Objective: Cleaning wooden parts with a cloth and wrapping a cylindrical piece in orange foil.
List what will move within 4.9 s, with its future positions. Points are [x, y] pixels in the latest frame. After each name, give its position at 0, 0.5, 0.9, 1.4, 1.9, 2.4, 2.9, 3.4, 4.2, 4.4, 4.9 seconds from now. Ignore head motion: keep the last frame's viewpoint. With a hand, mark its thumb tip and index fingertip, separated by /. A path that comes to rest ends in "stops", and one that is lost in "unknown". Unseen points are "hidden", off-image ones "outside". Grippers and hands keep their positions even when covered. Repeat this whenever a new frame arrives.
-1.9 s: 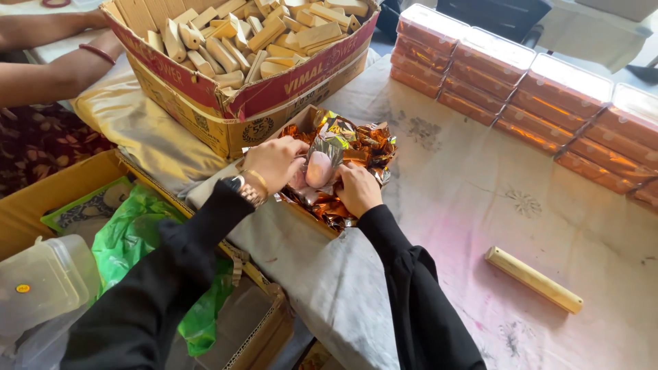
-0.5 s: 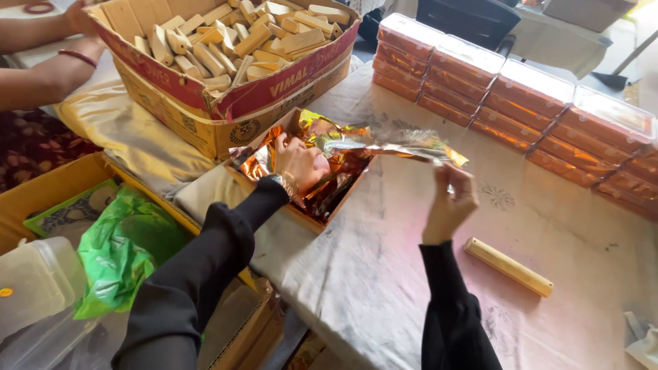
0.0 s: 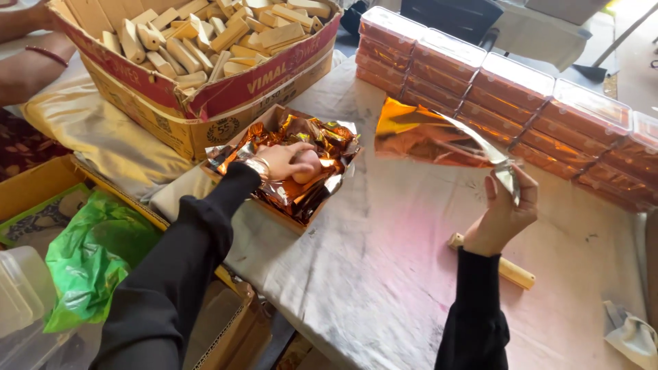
orange and silver foil sheet: [442, 139] [516, 190] [535, 226] [514, 184] [513, 187] [510, 188] [485, 182] [495, 183] [515, 194] [530, 198] [520, 198]
cylindrical wooden piece: [499, 264] [499, 264] [499, 264] [499, 264] [499, 264] [499, 264] [499, 264] [489, 249] [490, 258] [493, 259] [496, 264]
left hand: [308, 169]/[306, 147] [486, 164]/[477, 145] [528, 251]/[538, 217] [511, 219]/[513, 219] [499, 205]/[498, 210] [498, 235]/[514, 216] [480, 208]/[476, 208] [482, 204]/[480, 202] [485, 206]/[485, 205] [486, 207]/[484, 207] [484, 211]/[480, 208]
right hand: [505, 177]/[515, 170] [571, 216]/[576, 197] [564, 233]/[567, 220] [535, 248]/[533, 230] [546, 234]/[544, 224] [524, 233]/[520, 227] [506, 270]/[533, 233] [488, 268]/[493, 248] [489, 279]/[494, 255] [496, 276]/[498, 258] [492, 281]/[495, 261]

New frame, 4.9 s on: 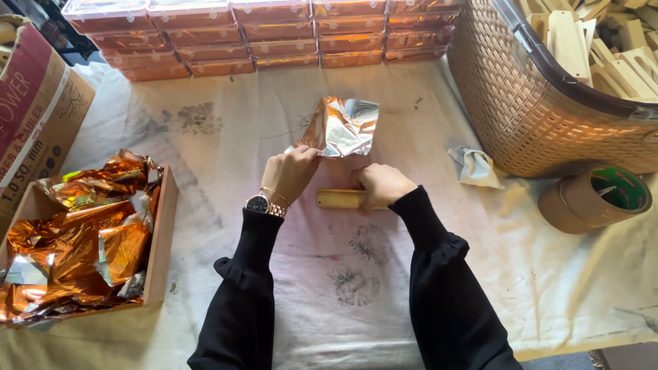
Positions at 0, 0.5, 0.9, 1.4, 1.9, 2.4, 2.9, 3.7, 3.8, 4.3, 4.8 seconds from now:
orange and silver foil sheet: [341, 127] [321, 128] [322, 138] [329, 154] [332, 150] [330, 161] stops
cylindrical wooden piece: [355, 199] [357, 199] [376, 185] [345, 170] [294, 180] [334, 189] stops
left hand: [321, 157]/[317, 157] [318, 162]/[313, 165] [334, 194]/[327, 174] [359, 224]/[353, 203] [379, 251]/[363, 208] [374, 239]/[352, 204] [319, 202]/[314, 174] [312, 201]/[309, 184] [312, 200]/[308, 184] [312, 202]/[306, 185] [318, 207]/[317, 184]
right hand: [363, 213]/[358, 192] [367, 212]/[361, 189] [386, 204]/[385, 182] [353, 184]/[356, 161] [306, 196]/[311, 171] [347, 200]/[345, 177] [350, 203]/[346, 179] [377, 196]/[368, 178] stops

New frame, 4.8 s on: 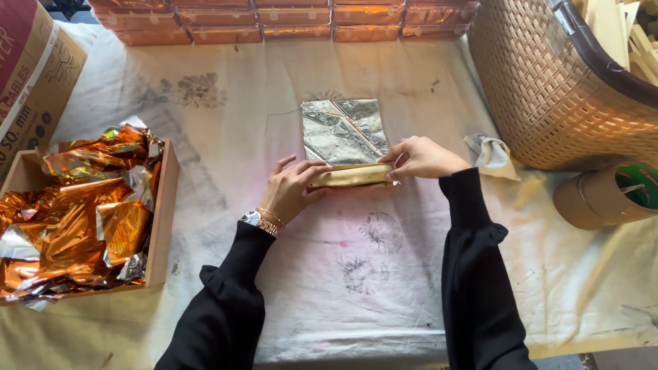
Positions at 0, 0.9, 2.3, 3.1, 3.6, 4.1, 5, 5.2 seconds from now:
left hand: [328, 192]/[329, 167] [323, 174]/[323, 168] [327, 184]/[328, 166] [330, 187]/[329, 169] [327, 181]/[317, 156] [327, 181]/[320, 161] [322, 178]/[311, 162] [323, 179]/[309, 166]
right hand: [391, 179]/[385, 164] [378, 175]/[373, 160] [382, 168]/[384, 162] [378, 180]/[367, 159] [377, 175]/[372, 156] [376, 171]/[373, 148] [373, 165]/[376, 151] [373, 162]/[374, 151]

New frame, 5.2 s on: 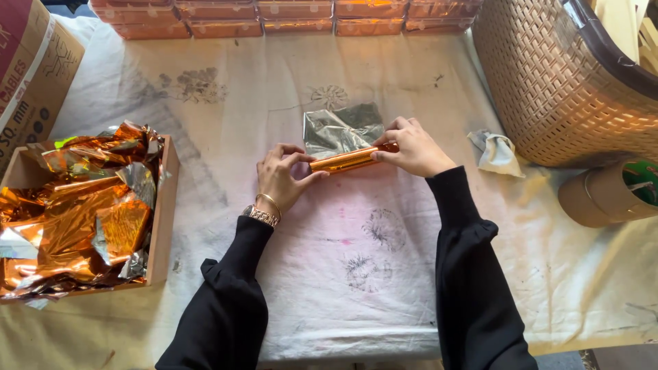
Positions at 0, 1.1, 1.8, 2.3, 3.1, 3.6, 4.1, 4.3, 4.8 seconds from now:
orange and silver foil sheet: [343, 139] [344, 136] [342, 143] [343, 145] [345, 151] [344, 152] [343, 153] [343, 153] [348, 159]
left hand: [324, 176]/[310, 163] [319, 172]/[312, 155] [320, 169]/[311, 160] [320, 170]/[312, 151] [317, 166]/[311, 162] [313, 159]/[305, 162] [314, 160]/[303, 143] [316, 162]/[294, 129] [318, 162]/[303, 128]
right hand: [374, 159]/[375, 147] [369, 155]/[376, 140] [371, 153]/[376, 144] [373, 149]/[375, 143] [378, 156]/[379, 142] [382, 146]/[381, 141] stops

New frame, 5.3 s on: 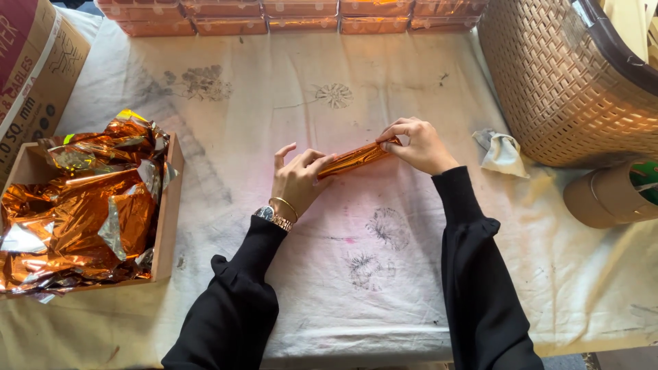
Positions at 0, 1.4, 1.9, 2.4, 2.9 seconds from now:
orange and silver foil sheet: [355, 158] [241, 110] [244, 118] stops
cylindrical wooden piece: [355, 159] [241, 110] [244, 118] stops
left hand: [334, 178]/[333, 153] [239, 138]/[222, 130] [243, 143]/[225, 139] [240, 140]/[221, 135] [251, 138]/[216, 119]
right hand: [385, 147]/[381, 141] [377, 148]/[382, 126] stops

